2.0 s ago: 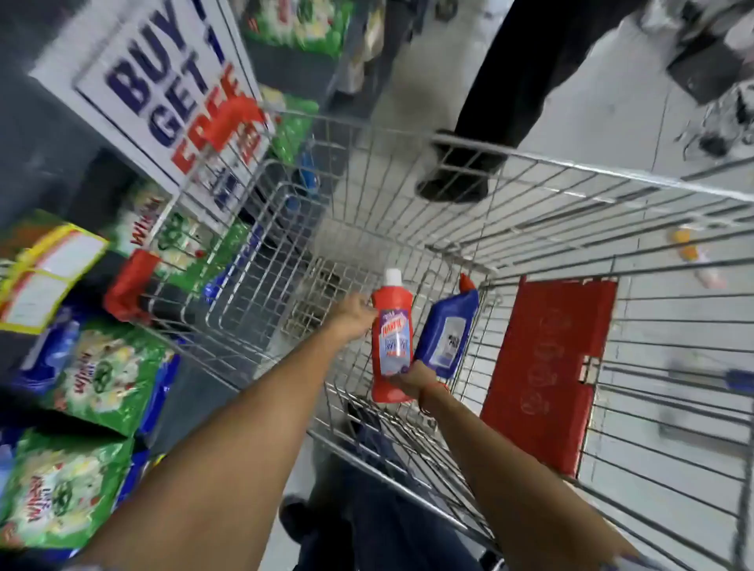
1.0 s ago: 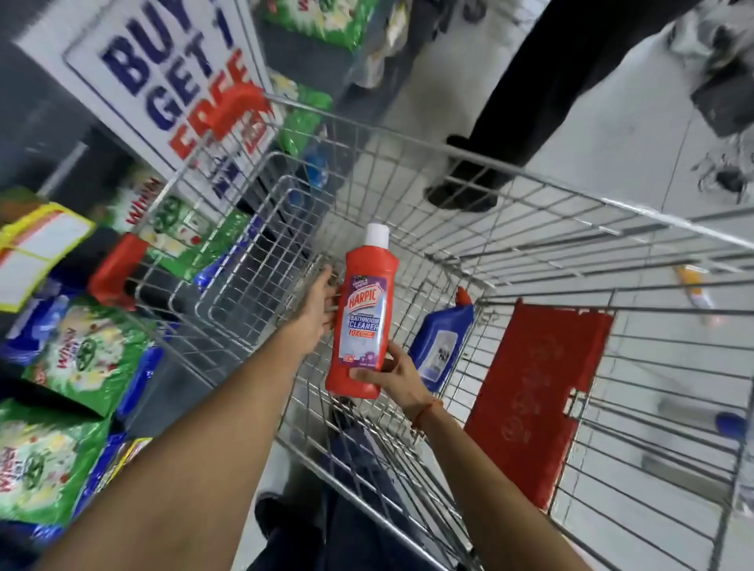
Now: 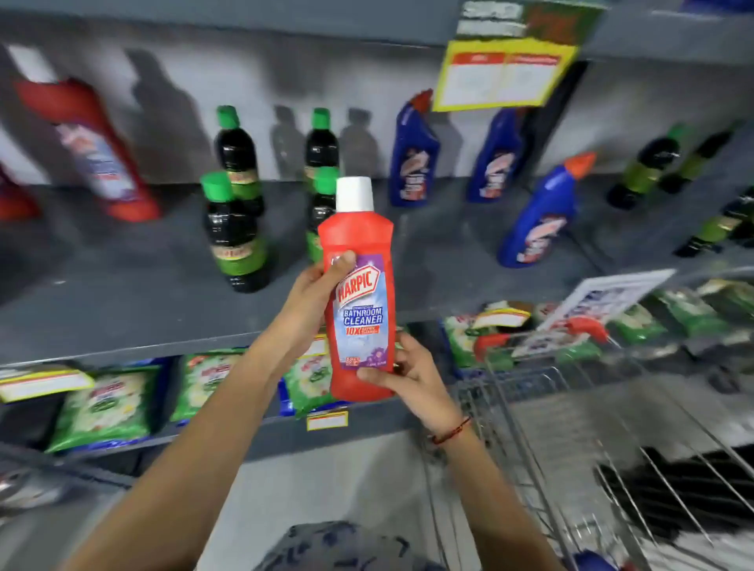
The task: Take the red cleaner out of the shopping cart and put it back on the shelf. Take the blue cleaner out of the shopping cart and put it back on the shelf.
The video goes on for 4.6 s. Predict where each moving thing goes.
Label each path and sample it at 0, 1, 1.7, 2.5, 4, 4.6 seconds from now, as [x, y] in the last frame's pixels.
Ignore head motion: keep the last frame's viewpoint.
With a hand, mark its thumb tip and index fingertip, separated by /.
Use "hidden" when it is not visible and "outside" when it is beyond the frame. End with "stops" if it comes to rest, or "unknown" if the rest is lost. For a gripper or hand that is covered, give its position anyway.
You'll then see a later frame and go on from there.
red Harpic cleaner bottle: [358, 294] [27, 234] [93, 278] hidden hidden hidden
blue Harpic cleaner bottle: [593, 562] [593, 562] [593, 562] outside [604, 431] [517, 282]
left hand: [355, 260]/[370, 274] [32, 217]/[26, 207] [326, 356]/[331, 359] [584, 516]/[576, 510] [629, 395]/[630, 414] [540, 263]/[537, 261]
right hand: [362, 378]/[371, 346] [84, 309]/[107, 266] [413, 357]/[419, 349] [573, 570]/outside [616, 464]/[595, 440] [521, 328]/[525, 293]

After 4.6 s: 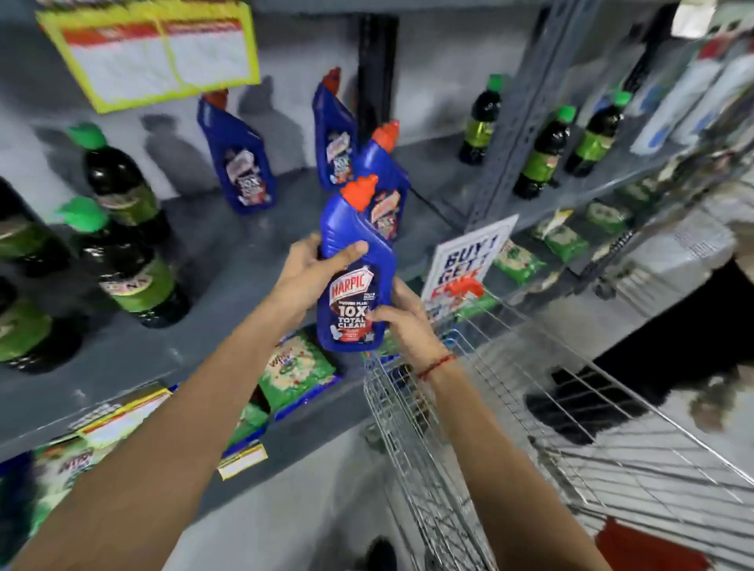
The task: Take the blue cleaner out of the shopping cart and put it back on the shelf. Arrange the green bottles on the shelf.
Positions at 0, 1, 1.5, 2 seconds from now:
blue Harpic cleaner bottle: [353, 273] [262, 209] [266, 207] [269, 204]
left hand: [363, 249]/[359, 248] [270, 226]/[263, 207] [327, 259]/[243, 249] [316, 252]/[244, 254]
right hand: [365, 321]/[363, 283] [300, 257]/[306, 227] [350, 243]/[405, 216] [348, 238]/[403, 217]

